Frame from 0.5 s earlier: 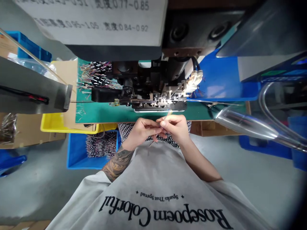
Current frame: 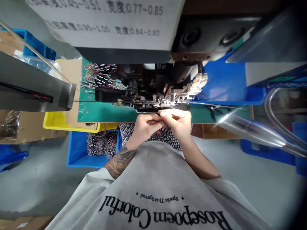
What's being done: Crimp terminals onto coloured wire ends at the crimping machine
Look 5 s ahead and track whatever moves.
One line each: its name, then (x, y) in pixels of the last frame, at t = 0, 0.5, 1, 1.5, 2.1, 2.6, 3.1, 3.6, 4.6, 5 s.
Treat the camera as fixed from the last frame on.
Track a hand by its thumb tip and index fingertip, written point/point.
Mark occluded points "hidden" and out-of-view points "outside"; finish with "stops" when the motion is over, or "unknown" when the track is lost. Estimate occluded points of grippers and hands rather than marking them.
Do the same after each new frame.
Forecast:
multicoloured wire cable with black sleeve: (159, 120) (161, 116) stops
left hand: (167, 123)/(165, 122) (165, 118)/(162, 117) (165, 115)/(162, 116) (166, 115)/(163, 116) (164, 114)/(161, 116) (163, 114)/(160, 115) (164, 115)/(160, 116) (165, 115)/(163, 116) (164, 116)/(160, 115) (164, 113)/(161, 115)
right hand: (160, 112)/(159, 112) (163, 111)/(160, 112) (166, 105)/(163, 115) (165, 107)/(164, 117) (164, 107)/(161, 115) (165, 106)/(162, 115) (166, 105)/(165, 117) (164, 108)/(163, 119) (165, 105)/(162, 116) (163, 106)/(162, 117)

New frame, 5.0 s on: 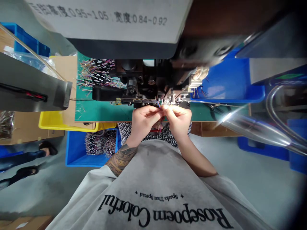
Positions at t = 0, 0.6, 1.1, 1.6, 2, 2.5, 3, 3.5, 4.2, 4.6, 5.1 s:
multicoloured wire cable with black sleeve: (161, 114) (161, 113) (162, 113) (163, 113) (163, 113) (163, 114) (163, 114) (162, 122) (165, 139) (161, 134) (165, 128)
left hand: (164, 112)/(162, 114) (164, 111)/(161, 113) (165, 111)/(162, 114) (167, 113)/(163, 115) (165, 111)/(162, 113) (168, 113)/(163, 115) (168, 115)/(165, 114) (166, 119)/(164, 121) (172, 134)/(168, 136) (168, 128)/(164, 129) (171, 127)/(165, 128)
right hand: (164, 105)/(162, 115) (165, 104)/(164, 117) (166, 103)/(162, 111) (167, 104)/(164, 113) (166, 104)/(164, 115) (167, 103)/(163, 111) (166, 104)/(162, 112) (180, 104)/(169, 109) (189, 115)/(184, 118) (241, 110)/(220, 114) (167, 118)/(166, 122)

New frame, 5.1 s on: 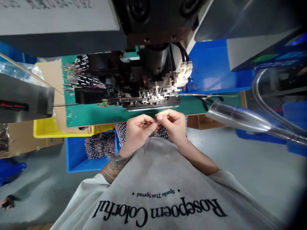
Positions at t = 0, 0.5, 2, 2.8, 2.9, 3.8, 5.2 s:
multicoloured wire cable with black sleeve: (156, 125) (156, 127) (154, 117) (153, 116) (153, 116) (154, 120) (151, 123)
left hand: (161, 123)/(156, 125) (160, 123)/(158, 125) (155, 110)/(154, 111) (155, 110)/(153, 111) (154, 110)/(153, 111) (162, 122)/(158, 120) (155, 120)/(151, 121)
right hand: (157, 115)/(157, 118) (165, 107)/(166, 112) (155, 100)/(154, 110) (155, 98)/(153, 108) (155, 99)/(153, 108) (155, 114)/(154, 111) (150, 131)/(145, 121)

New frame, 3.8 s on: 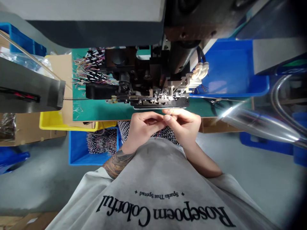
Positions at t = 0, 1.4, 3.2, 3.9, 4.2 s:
multicoloured wire cable with black sleeve: (162, 120) (159, 123) (202, 83) hidden hidden
multicoloured wire cable with black sleeve: hidden hidden hidden (101, 105) (105, 117)
left hand: (170, 123)/(166, 120) (164, 121)/(159, 121) (101, 91)/(95, 77) (102, 106)/(100, 107) (106, 119)/(105, 119)
right hand: (164, 115)/(162, 111) (158, 131)/(153, 120) (202, 83)/(202, 80) unknown

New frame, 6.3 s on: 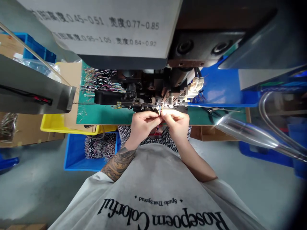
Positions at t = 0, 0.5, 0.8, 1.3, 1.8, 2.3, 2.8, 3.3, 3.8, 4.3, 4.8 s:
right hand: (162, 112)/(159, 114) (164, 108)/(161, 117) (162, 110)/(158, 113) (165, 109)/(162, 118) (164, 108)/(163, 119) (165, 110)/(163, 120) (163, 108)/(160, 116) (164, 107)/(160, 115) (163, 109)/(161, 119) (163, 108)/(160, 117) (165, 106)/(162, 117)

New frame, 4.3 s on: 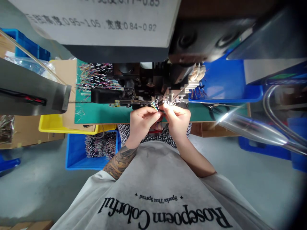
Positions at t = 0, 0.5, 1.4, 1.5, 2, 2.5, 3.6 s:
multicoloured wire cable with black sleeve: (158, 113) (160, 113) (159, 114) (159, 114) (160, 114) (160, 117) (163, 132)
left hand: (162, 113)/(158, 114) (163, 114)/(160, 115) (162, 113)/(158, 115) (162, 113)/(158, 115) (163, 115)/(159, 116) (163, 116)/(160, 119) (170, 130)/(166, 131)
right hand: (163, 105)/(160, 115) (165, 103)/(162, 115) (164, 105)/(162, 116) (164, 105)/(164, 118) (163, 106)/(162, 118) (175, 113)/(165, 120) unknown

